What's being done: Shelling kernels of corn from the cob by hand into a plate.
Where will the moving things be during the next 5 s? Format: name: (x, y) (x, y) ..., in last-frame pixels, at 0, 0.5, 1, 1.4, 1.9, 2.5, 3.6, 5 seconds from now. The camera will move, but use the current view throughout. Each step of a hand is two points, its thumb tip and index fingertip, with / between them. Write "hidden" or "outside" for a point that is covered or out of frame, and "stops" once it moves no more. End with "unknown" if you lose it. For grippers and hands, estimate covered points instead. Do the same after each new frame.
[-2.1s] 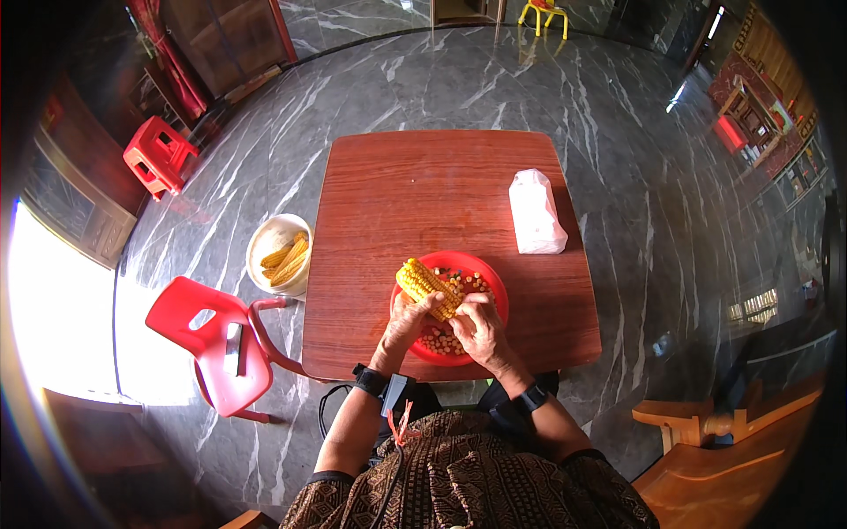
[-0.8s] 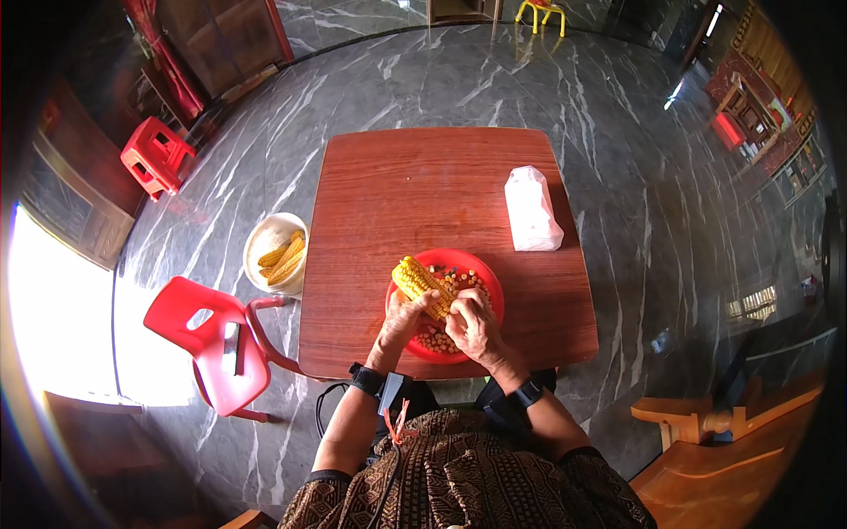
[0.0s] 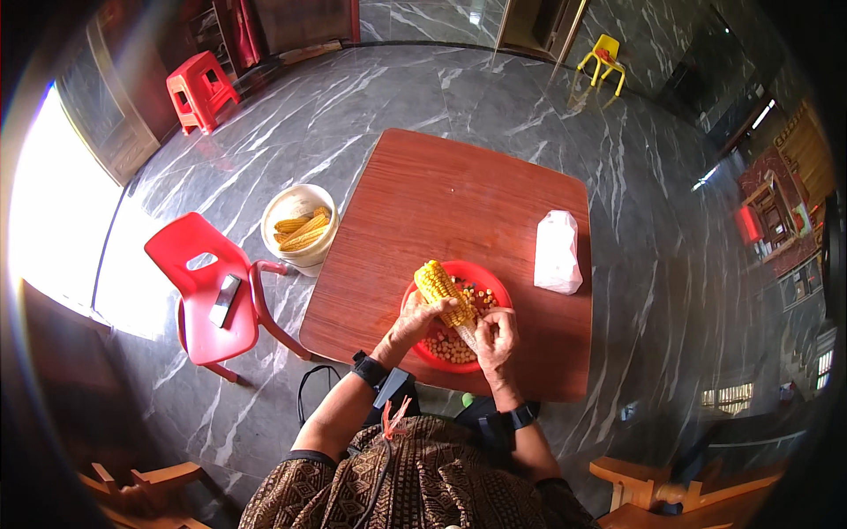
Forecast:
right hand: (481, 323)/(488, 324) (477, 318)/(483, 315) (471, 325)/(479, 314) (475, 321)/(480, 317) (477, 322)/(481, 318) (471, 320)/(478, 307) stops

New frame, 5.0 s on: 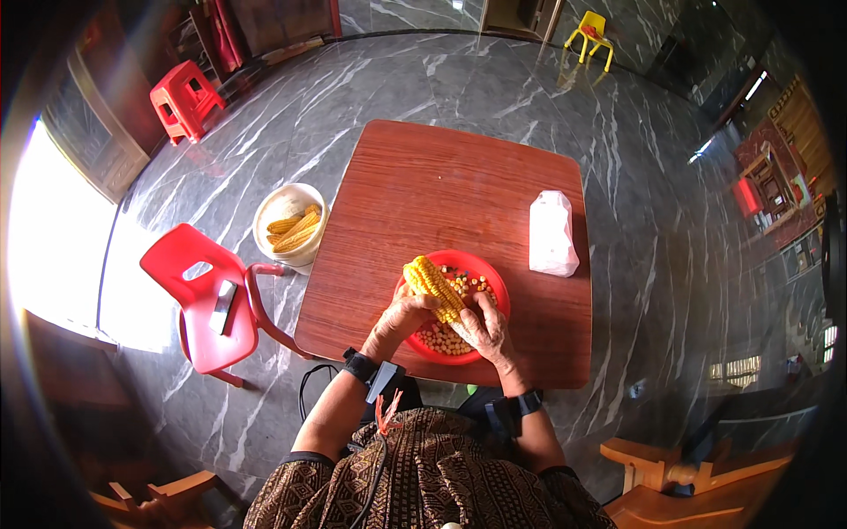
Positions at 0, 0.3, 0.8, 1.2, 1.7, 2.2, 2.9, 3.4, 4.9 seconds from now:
right hand: (462, 311)/(471, 298) (467, 312)/(471, 298) (463, 312)/(469, 301) (468, 311)/(473, 300) (458, 317)/(469, 302) (467, 313)/(469, 305) (478, 303)/(476, 302) (465, 309)/(470, 309) (461, 318)/(472, 297)

